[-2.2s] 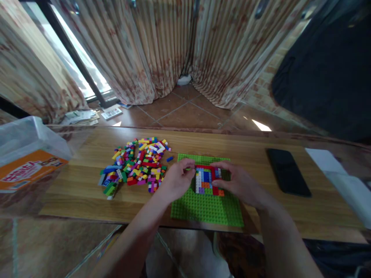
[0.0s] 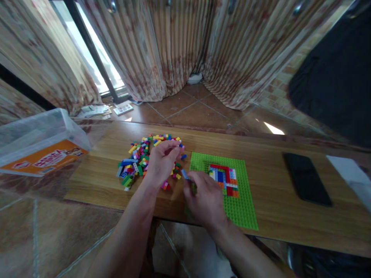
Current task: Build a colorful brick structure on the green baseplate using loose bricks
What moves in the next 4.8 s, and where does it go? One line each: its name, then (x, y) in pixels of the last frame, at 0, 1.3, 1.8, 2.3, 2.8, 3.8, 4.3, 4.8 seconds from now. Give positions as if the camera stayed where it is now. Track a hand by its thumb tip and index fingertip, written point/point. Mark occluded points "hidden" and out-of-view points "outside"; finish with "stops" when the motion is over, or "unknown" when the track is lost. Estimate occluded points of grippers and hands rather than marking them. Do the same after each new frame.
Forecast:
long light blue brick: (185, 175) (226, 177) (226, 179) (226, 177) (226, 183) stops
left hand: (182, 148)/(183, 145) (214, 177)/(223, 175) (216, 180)/(223, 176) (219, 184)/(224, 177) (219, 183)/(224, 179) (226, 182)/(226, 178) (223, 182)/(220, 174) (224, 182)/(219, 174)
right hand: (189, 181)/(185, 180) (241, 172)/(234, 168) (234, 175)/(224, 172) (227, 185)/(224, 172) (227, 193)/(225, 177) (228, 192)/(226, 177) (227, 193)/(226, 179) (231, 198)/(229, 164)

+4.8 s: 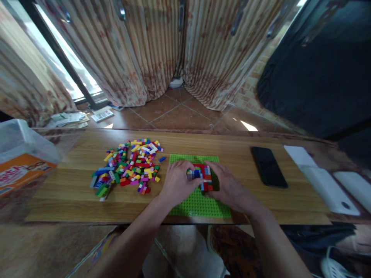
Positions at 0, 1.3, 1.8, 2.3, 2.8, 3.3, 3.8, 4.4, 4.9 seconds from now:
green baseplate with brick structure: (197, 186) (208, 189) (203, 186) (199, 185) stops
long light blue brick: (202, 179) (204, 177) (196, 172) (193, 172) (199, 174) stops
long red brick: hidden hidden hidden hidden hidden (168, 156) (200, 166) (193, 170) (207, 156)
small pale gray brick: hidden hidden hidden hidden hidden hidden hidden (191, 164) (184, 163)
left hand: (200, 180)/(195, 172) (194, 184)/(194, 189) (187, 179)/(190, 184) (143, 166)/(153, 161) (139, 167)/(145, 165) (167, 161)/(168, 161) (197, 170)/(198, 170) (190, 164)/(189, 167) (180, 164)/(188, 164)
right hand: (207, 193)/(203, 162) (204, 171)/(201, 167) (198, 169)/(198, 165) (196, 165)/(194, 165) (196, 166)/(195, 165) (218, 153)/(211, 155) (198, 168)/(193, 166) (198, 170)/(194, 169) (213, 158)/(212, 155)

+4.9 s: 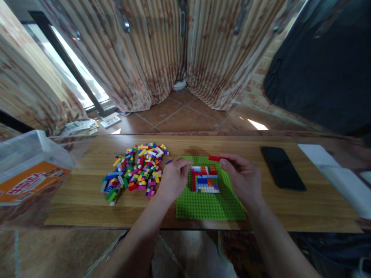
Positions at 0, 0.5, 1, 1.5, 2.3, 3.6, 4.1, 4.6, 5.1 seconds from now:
long red brick: (214, 158) (214, 159) (213, 160) (212, 161) (204, 164) (167, 190) (159, 194) stops
small pale gray brick: (191, 166) (198, 169) (197, 169) stops
small yellow brick: hidden hidden hidden hidden hidden hidden (165, 167) (173, 171) (166, 167)
small lavender brick: hidden hidden hidden hidden hidden hidden (169, 166) (176, 173) (175, 172)
left hand: (187, 167)/(195, 167) (191, 172)/(198, 171) (193, 168)/(195, 161) (193, 170)/(194, 163) (175, 164)/(180, 163) (148, 162)/(150, 157) (168, 171)/(167, 164) (179, 176)/(179, 171) (168, 169)/(168, 164)
right hand: (221, 161)/(219, 157) (220, 161)/(218, 158) (220, 162)/(218, 159) (218, 162)/(216, 160) (209, 166)/(210, 162) (170, 193)/(167, 192) (169, 183)/(171, 184) (178, 175)/(176, 172) (174, 175)/(171, 171)

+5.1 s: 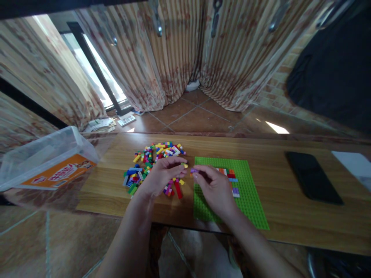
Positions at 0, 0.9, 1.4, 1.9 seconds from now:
dark blue brick: hidden (186, 162) (204, 163) (217, 169)
left hand: (189, 168)/(187, 163) (184, 163)/(186, 160) (203, 164)/(206, 164) (215, 171)/(221, 163)
right hand: (193, 174)/(190, 170) (214, 163)/(206, 162) (240, 161)/(234, 159) (223, 170)/(217, 171)

